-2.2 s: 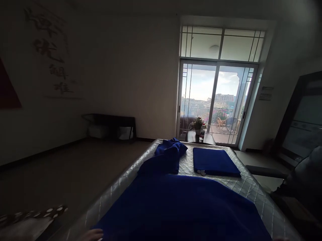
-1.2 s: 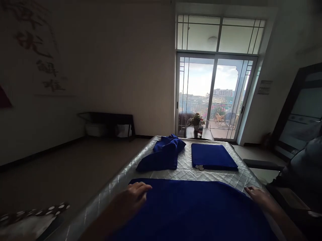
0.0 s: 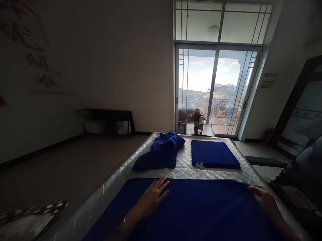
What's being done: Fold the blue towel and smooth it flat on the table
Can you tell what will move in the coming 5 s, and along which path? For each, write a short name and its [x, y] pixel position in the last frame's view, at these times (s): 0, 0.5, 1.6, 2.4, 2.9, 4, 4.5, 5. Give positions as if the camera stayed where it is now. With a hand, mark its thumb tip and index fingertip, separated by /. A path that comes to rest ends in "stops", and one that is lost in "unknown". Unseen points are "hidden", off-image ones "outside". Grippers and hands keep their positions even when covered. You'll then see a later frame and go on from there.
left hand: [169, 192]/[170, 181] [171, 192]/[172, 182] [149, 184]/[150, 174] stops

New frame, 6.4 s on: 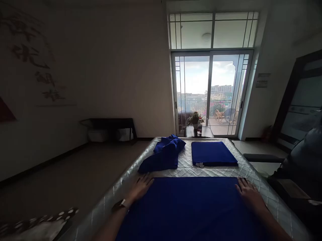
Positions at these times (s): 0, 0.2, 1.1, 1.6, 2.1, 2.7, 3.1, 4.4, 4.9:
left hand: [152, 181]/[153, 174] [164, 179]/[164, 171] [149, 185]/[149, 178] [153, 181]/[145, 174] [192, 200]/[190, 187] unknown

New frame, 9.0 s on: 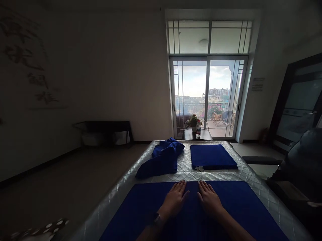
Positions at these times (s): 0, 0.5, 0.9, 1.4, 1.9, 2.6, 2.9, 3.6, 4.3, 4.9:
left hand: [189, 193]/[188, 182] [143, 192]/[144, 184] [150, 187]/[149, 180] [184, 193]/[183, 183] [142, 191]/[140, 184] [193, 194]/[192, 184] [150, 193]/[152, 185] [148, 191]/[150, 184] [189, 195]/[188, 185] [143, 194]/[144, 185]
right hand: [198, 191]/[198, 182] [239, 189]/[239, 181] [238, 186]/[238, 180] [200, 194]/[200, 183] [243, 190]/[241, 183] [193, 193]/[193, 183] [239, 190]/[240, 182] [242, 189]/[242, 180] [201, 193]/[202, 183] [243, 190]/[240, 181]

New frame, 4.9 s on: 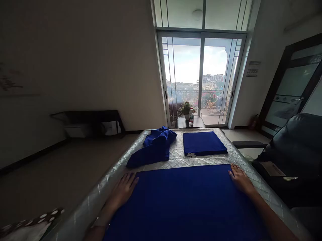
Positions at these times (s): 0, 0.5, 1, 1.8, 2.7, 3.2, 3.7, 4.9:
left hand: [135, 182]/[136, 174] [158, 180]/[161, 174] [188, 184]/[191, 183] [187, 180]/[188, 181] [180, 180]/[182, 171] [136, 182]/[141, 175] [169, 177]/[169, 169] unknown
right hand: [231, 172]/[229, 164] [228, 172]/[225, 167] [160, 220]/[162, 215] [157, 214]/[161, 209] [184, 179]/[186, 169] [228, 173]/[228, 166] [206, 176]/[203, 166] [223, 183]/[223, 173]

